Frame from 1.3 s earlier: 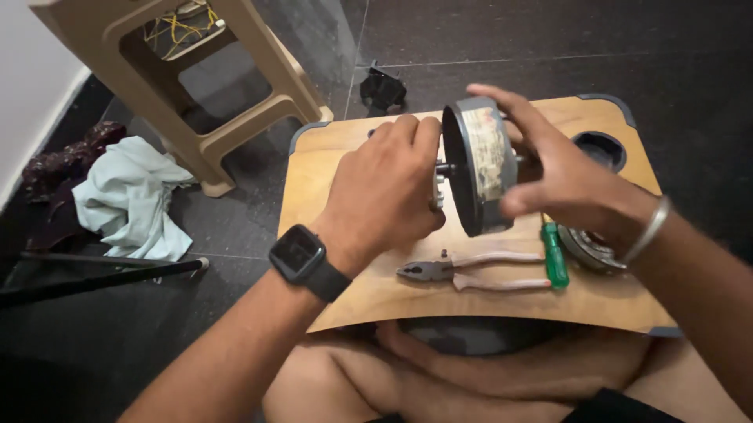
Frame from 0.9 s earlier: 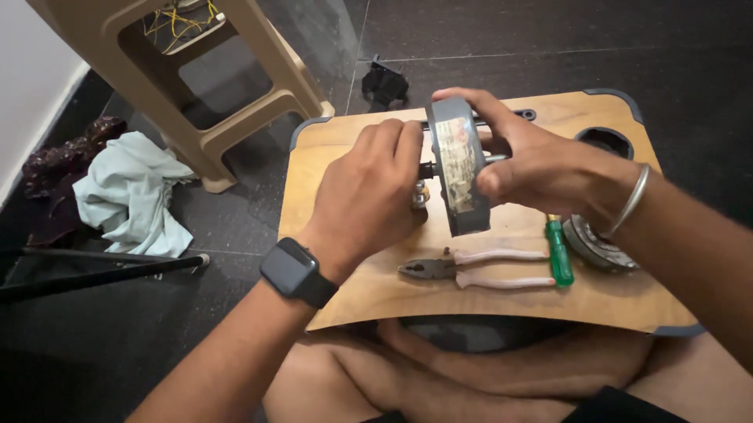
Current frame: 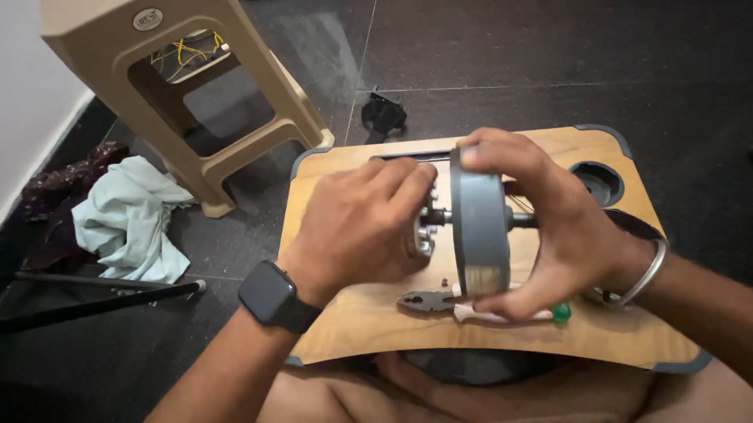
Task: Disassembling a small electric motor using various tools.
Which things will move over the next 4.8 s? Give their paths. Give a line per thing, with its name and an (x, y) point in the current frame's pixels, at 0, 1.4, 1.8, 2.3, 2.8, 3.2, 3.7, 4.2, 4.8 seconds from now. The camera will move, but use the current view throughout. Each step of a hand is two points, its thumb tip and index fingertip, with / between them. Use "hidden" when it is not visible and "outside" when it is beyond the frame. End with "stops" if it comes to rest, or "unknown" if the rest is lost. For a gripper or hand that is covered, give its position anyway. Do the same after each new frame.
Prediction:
gray motor end cover: (480, 221) (493, 224) (483, 243) (538, 221) (511, 243) (512, 259) (515, 299) (514, 267) (463, 304)
motor rotor with shaft: (420, 219) (403, 219) (403, 241) (443, 212) (439, 188) (461, 190) (478, 234) (476, 215) (424, 259)
left hand: (423, 248)/(429, 182) (409, 240)/(411, 171) (401, 289)/(403, 235) (430, 256)/(376, 175) (470, 192)/(439, 156) (506, 208)/(474, 165) (516, 300)/(496, 197) (444, 253)/(399, 193) (425, 321)/(422, 265)
right hand: (482, 318)/(466, 184) (493, 275)/(485, 151) (489, 319)/(464, 247) (545, 271)/(533, 154) (577, 255)/(504, 218) (586, 262)/(479, 222) (570, 255)/(439, 238) (563, 278)/(483, 224) (527, 346)/(490, 272)

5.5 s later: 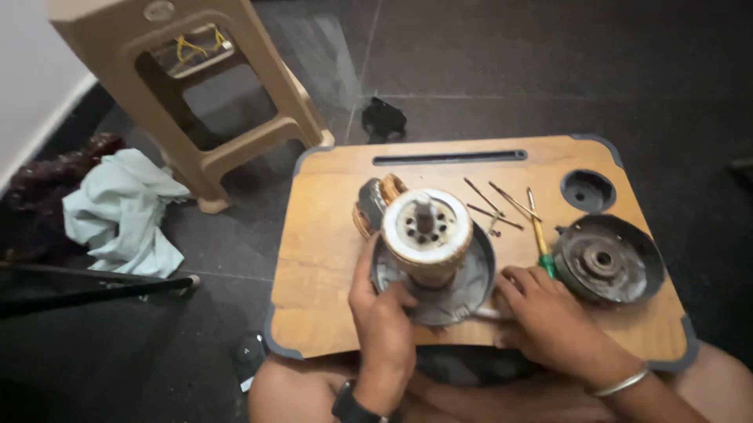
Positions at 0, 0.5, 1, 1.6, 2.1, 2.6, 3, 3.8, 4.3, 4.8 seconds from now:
gray motor end cover: (438, 278) (435, 282) (442, 278) (438, 276) (434, 275) (432, 275) (434, 275) (433, 276) (426, 274) (409, 248)
motor rotor with shaft: (427, 233) (435, 233) (468, 244) (466, 245) (469, 245) (468, 245) (471, 247) (469, 246) (464, 247) (464, 225)
pink-handled pliers: (488, 310) (530, 323) (568, 288) (620, 239) (566, 256) (560, 256) (565, 256) (570, 250) (603, 233) (679, 242)
left hand: (404, 286)/(388, 228) (403, 286)/(389, 231) (413, 286)/(402, 233) (410, 285)/(399, 234) (406, 284)/(393, 231) (406, 285)/(393, 232) (407, 284)/(393, 232) (406, 284)/(392, 234) (402, 284)/(388, 233) (388, 253)/(364, 200)
right hand: (502, 335)/(497, 277) (539, 356)/(539, 316) unknown

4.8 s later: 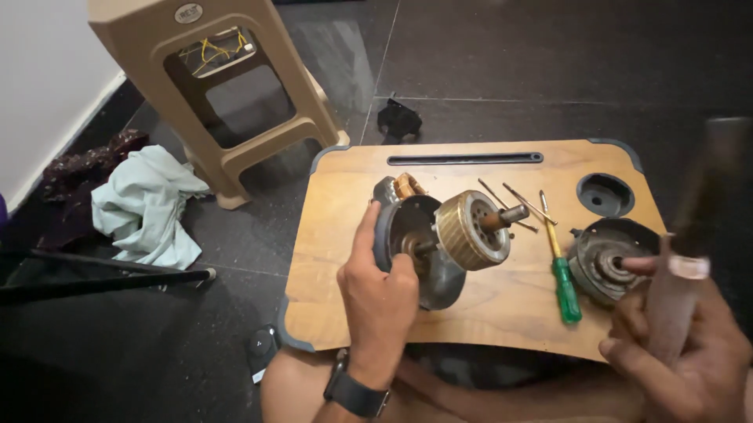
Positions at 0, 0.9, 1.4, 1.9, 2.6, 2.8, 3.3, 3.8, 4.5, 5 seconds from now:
gray motor end cover: (418, 251) (413, 236) (399, 210) (399, 202) (389, 210) (378, 215) (385, 228) (386, 244) (396, 227) (395, 229)
motor rotor with shaft: (473, 230) (475, 234) (460, 207) (458, 202) (445, 209) (432, 205) (442, 219) (445, 240) (454, 218) (454, 217)
pink-handled pliers: (688, 253) (662, 274) (628, 256) (537, 250) (567, 273) (527, 310) (498, 304) stops
green-handled screwdriver: (560, 263) (560, 263) (560, 263) (560, 263) (560, 263) (560, 263) (552, 248) (556, 246) (576, 295) (539, 271)
left hand: (396, 255)/(374, 203) (398, 238)/(376, 186) (381, 212)/(361, 162) (381, 203)/(362, 155) (368, 205)/(350, 163) (354, 211)/(337, 170) (362, 224)/(348, 184) (364, 241)/(350, 199) (373, 218)/(356, 178) (372, 218)/(354, 179)
right hand: (604, 351)/(626, 281) (564, 350)/(574, 295) (550, 335)/(557, 287) (522, 325)/(522, 279) (535, 339)/(549, 305) (532, 365)/(557, 314) (549, 288)/(570, 289) (561, 281)/(572, 301) (564, 316)/(554, 337) (560, 299)/(563, 308)

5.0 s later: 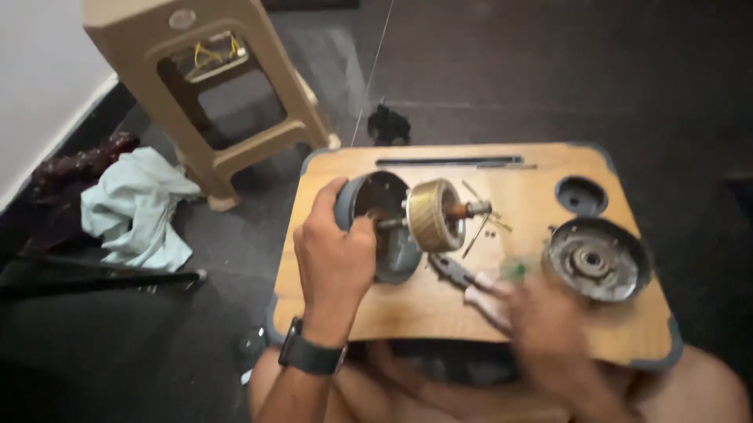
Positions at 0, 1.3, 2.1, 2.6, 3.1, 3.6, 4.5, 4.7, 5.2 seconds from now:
gray motor end cover: (380, 226) (392, 256) (423, 237) (444, 217) (460, 216) (465, 215) (509, 239) (459, 215) (441, 207)
motor rotor with shaft: (437, 215) (424, 232) (466, 229) (479, 233) (465, 222) (492, 210) (555, 247) (492, 229) (477, 212)
green-handled screwdriver: (512, 266) (511, 257) (472, 289) stops
left hand: (358, 214)/(342, 176) (358, 258)/(356, 216) (398, 240)/(396, 199) (470, 232)/(443, 190) (461, 215)/(424, 197) (431, 217)/(440, 197) (522, 291)/(515, 240) (457, 254)/(474, 217) (444, 243)/(452, 209)
right hand: (537, 296)/(540, 304) (522, 280)/(533, 250) (514, 210)/(448, 221) (516, 194)/(474, 215) (491, 192)/(486, 182) (527, 170)/(489, 188) (562, 204)/(483, 196) (522, 188)/(472, 183) (471, 247)/(463, 223)

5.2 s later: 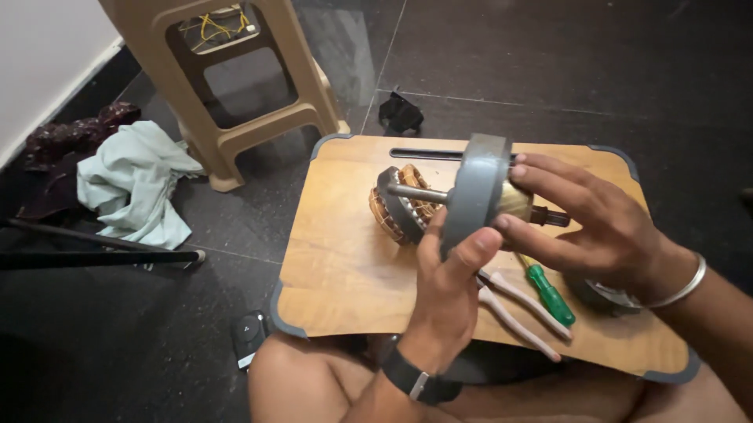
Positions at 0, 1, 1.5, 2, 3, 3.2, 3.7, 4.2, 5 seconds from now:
gray motor end cover: (476, 197) (468, 197) (460, 197) (465, 198) (465, 228) (459, 226) (456, 226) (459, 225) (344, 252)
motor rotor with shaft: (514, 204) (505, 211) (498, 208) (504, 211) (509, 247) (504, 245) (502, 245) (493, 248) (366, 257)
green-handled screwdriver: (535, 274) (535, 274) (535, 274) (535, 274) (535, 274) (535, 274) (535, 274) (535, 274) (521, 249)
left hand: (482, 235)/(485, 201) (480, 235)/(472, 199) (472, 225)/(464, 193) (473, 226)/(477, 201) (464, 262)/(483, 225) (457, 262)/(479, 229) (451, 261)/(476, 228) (449, 268)/(476, 234) (343, 285)/(351, 252)
right hand: (501, 241)/(501, 216) (501, 223)/(515, 191) (528, 254)/(552, 206) (533, 192)/(518, 249) (528, 281)/(547, 243) (543, 278)/(562, 244) (579, 263)/(588, 241) (553, 275)/(559, 220) (519, 264)/(524, 260)

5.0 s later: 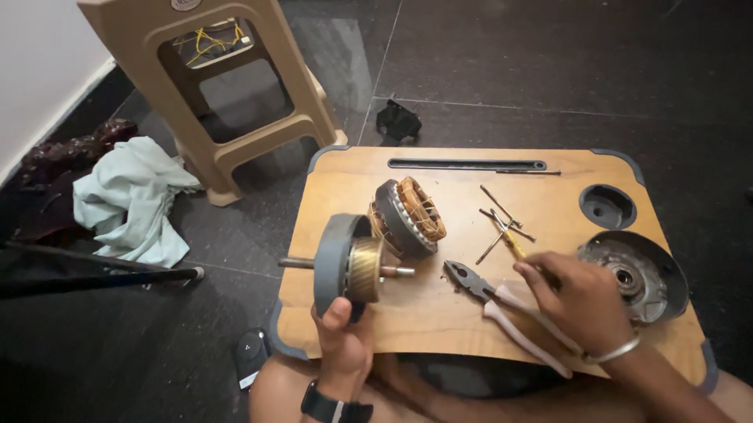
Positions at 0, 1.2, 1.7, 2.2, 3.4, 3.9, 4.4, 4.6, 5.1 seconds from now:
gray motor end cover: (341, 266) (345, 262) (328, 261) (305, 295) hidden hidden hidden (305, 241) (306, 239)
motor rotor with shaft: (365, 270) (368, 264) (351, 261) (332, 295) hidden hidden hidden (327, 239) (328, 236)
green-handled screwdriver: (524, 256) (537, 271) stops
left hand: (341, 301)/(349, 265) (350, 284)/(349, 252) (329, 288)/(338, 254) (285, 331)/(336, 302) unknown
right hand: (523, 271)/(527, 266) (521, 335)/(535, 329) (524, 333)/(536, 326) (516, 362)/(528, 343) (487, 331)/(497, 316) (497, 334)/(498, 318) (504, 349)/(501, 332) (509, 349)/(491, 326) (417, 277)/(430, 212)

